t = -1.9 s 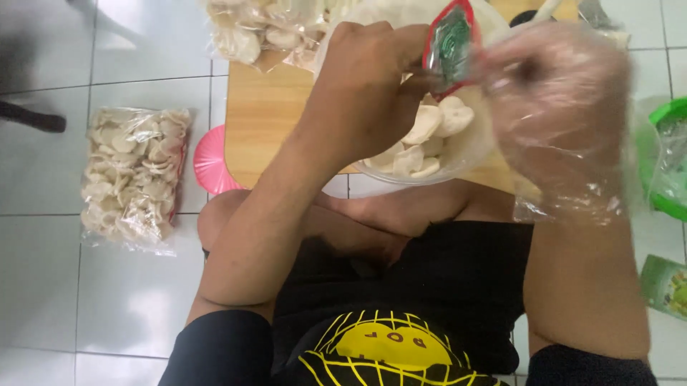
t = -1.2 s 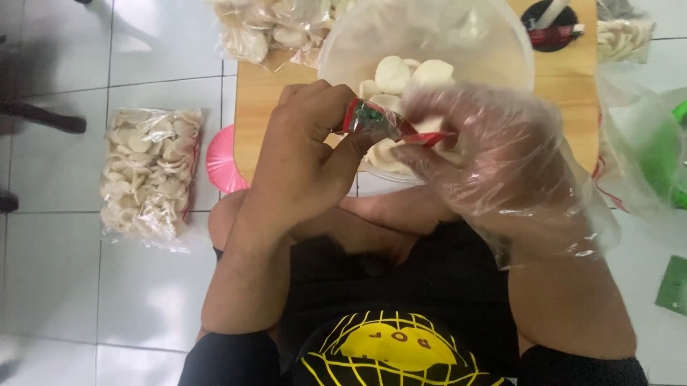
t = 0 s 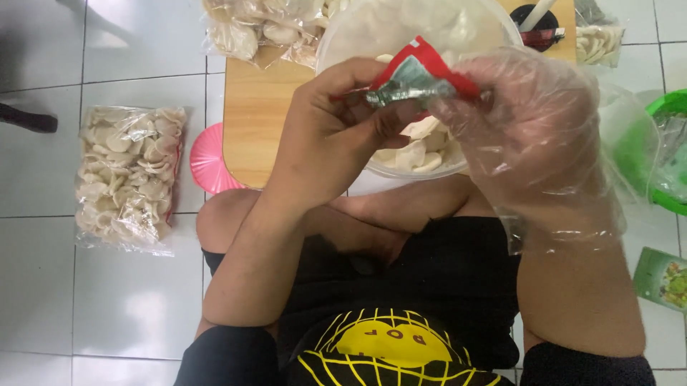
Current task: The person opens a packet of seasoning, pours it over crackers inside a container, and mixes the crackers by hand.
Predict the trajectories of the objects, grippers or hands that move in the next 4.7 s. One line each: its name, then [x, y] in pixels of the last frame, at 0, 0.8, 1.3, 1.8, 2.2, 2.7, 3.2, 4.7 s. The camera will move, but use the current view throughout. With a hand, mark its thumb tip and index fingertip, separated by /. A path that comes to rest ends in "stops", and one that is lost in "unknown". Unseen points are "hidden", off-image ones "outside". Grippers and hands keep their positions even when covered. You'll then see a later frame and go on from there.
red and green seasoning packet: [413, 77] [397, 68] [411, 56] [417, 69] [469, 81] [451, 25] [468, 44] [370, 72]
left hand: [409, 113]/[404, 80] [408, 113]/[377, 27] [423, 115]/[408, 52] [420, 104]/[416, 83] [443, 96]/[459, 87] [431, 55]/[406, 57] [434, 67]/[415, 69] [353, 73]/[335, 87]
right hand: [440, 96]/[439, 78] [458, 65]/[466, 53] [466, 69]/[457, 72] [423, 87]/[443, 99] [458, 77]/[489, 102] [454, 20]/[457, 18] [443, 59]/[484, 79] [391, 75]/[401, 81]

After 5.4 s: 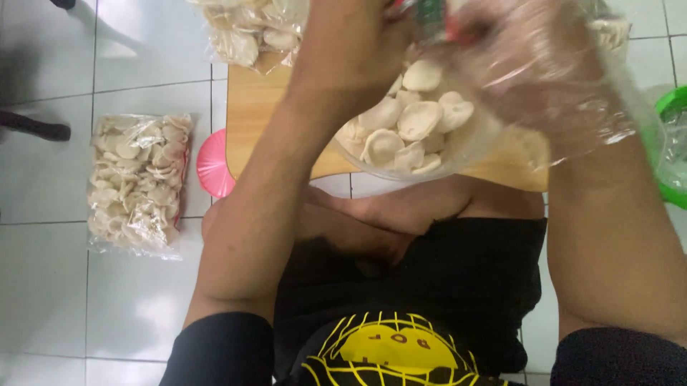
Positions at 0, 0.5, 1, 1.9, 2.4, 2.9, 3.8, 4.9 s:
red and green seasoning packet: [427, 15] [424, 83] [370, 34] [361, 47] [463, 65] [367, 107] [387, 90] [463, 52]
left hand: [406, 33]/[401, 27] [406, 107]/[410, 105] [355, 60]/[330, 74] [352, 75]/[344, 86] [426, 72]/[431, 75] [353, 113]/[356, 124] [380, 104]/[386, 107] [436, 78]/[427, 91]
right hand: [451, 22]/[460, 37] [418, 92]/[435, 102] [408, 58]/[418, 51] [385, 72]/[383, 76] [454, 81]/[477, 108] [385, 98]/[379, 112] [411, 90]/[407, 98] [443, 69]/[455, 74]

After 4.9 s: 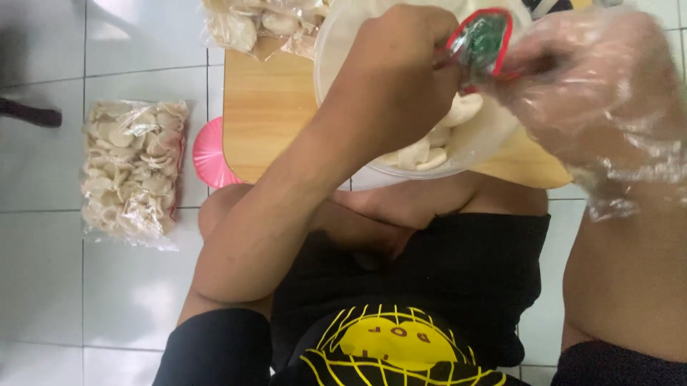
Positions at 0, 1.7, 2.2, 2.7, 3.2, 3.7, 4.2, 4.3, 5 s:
red and green seasoning packet: [482, 43] [475, 21] [406, 80] [371, 48] [476, 55] [372, 115] [412, 23] [362, 66] [401, 30]
left hand: [451, 70]/[441, 84] [432, 36]/[411, 29] [392, 116]/[364, 128] [358, 56]/[319, 72] [444, 93]/[418, 103] [365, 137]/[361, 146] [402, 61]/[374, 76] [358, 92]/[355, 107] [393, 58]/[358, 71]
right hand: [459, 60]/[472, 66] [490, 89]/[471, 79] [432, 116]/[424, 114] [406, 55]/[413, 70] [488, 86]/[471, 101] [397, 139]/[402, 129] [421, 42]/[439, 59] [397, 71]/[396, 71] [424, 45]/[424, 53]

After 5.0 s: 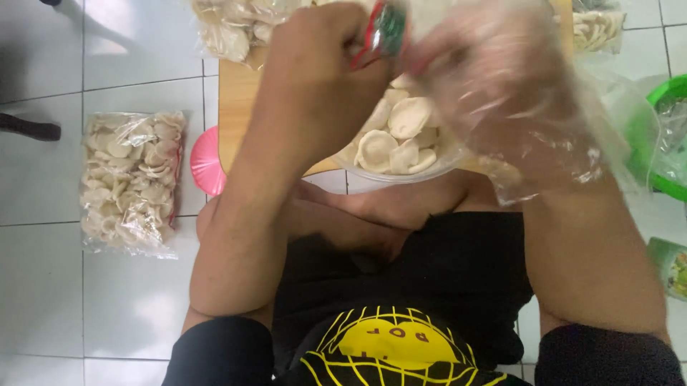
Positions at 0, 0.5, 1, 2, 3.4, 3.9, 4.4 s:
red and green seasoning packet: [386, 32] [429, 79] [349, 93] [380, 116] [375, 26] [373, 100] [436, 27]
left hand: [380, 59]/[346, 72] [404, 117]/[378, 119] [351, 91]/[319, 126] [367, 141]/[350, 146] [363, 57]/[354, 69] [371, 131]/[351, 140] [404, 62]/[401, 73]
right hand: [409, 46]/[409, 53] [444, 111]/[448, 110] [366, 94]/[370, 87] [400, 134]/[398, 132] [430, 41]/[400, 2] [396, 115]/[411, 104] [448, 55]/[448, 58]

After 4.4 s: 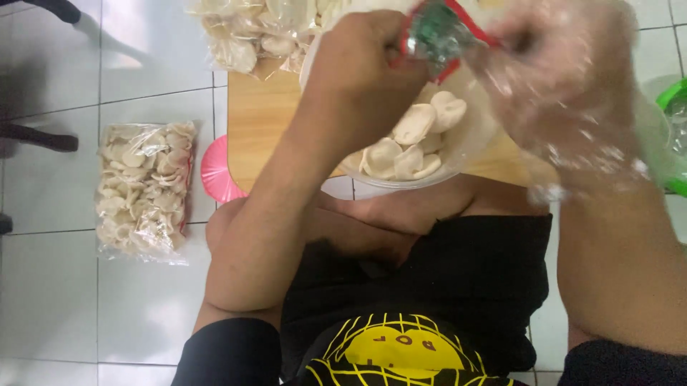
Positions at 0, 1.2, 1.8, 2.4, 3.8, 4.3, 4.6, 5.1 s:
red and green seasoning packet: [437, 34] [349, 87] [392, 92] [393, 64] [419, 48] [419, 35] [430, 61] [394, 27]
left hand: [405, 69]/[403, 80] [353, 89]/[326, 114] [397, 126]/[388, 132] [379, 102]/[365, 102] [392, 75]/[399, 64] [388, 70]/[397, 56] [409, 77]/[412, 80] [369, 76]/[373, 81]
right hand: [450, 60]/[450, 64] [385, 97]/[386, 105] [406, 110]/[418, 97] [404, 89]/[419, 98] [397, 58]/[419, 76] [407, 71]/[424, 78] [421, 66]/[432, 68] [385, 67]/[399, 68]

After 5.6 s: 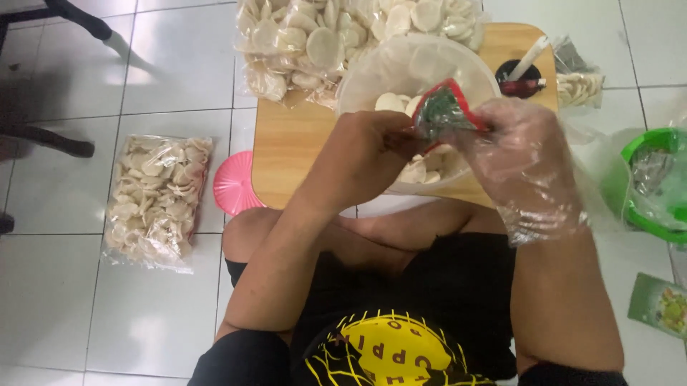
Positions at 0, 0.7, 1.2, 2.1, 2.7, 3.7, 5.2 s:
red and green seasoning packet: [441, 113] [452, 115] [417, 107] [445, 104] [392, 118] [455, 109] [444, 135]
left hand: [421, 144]/[407, 157] [428, 146]/[414, 157] [402, 127]/[383, 141] [418, 135]/[423, 145] [387, 140]/[361, 157] [427, 141]/[415, 151] [423, 145]/[400, 159]
right hand: [430, 141]/[436, 138] [440, 147]/[446, 149] [412, 131]/[419, 127] [439, 135]/[446, 130] [403, 137]/[408, 134] [456, 140]/[453, 138] [452, 140]/[451, 151]

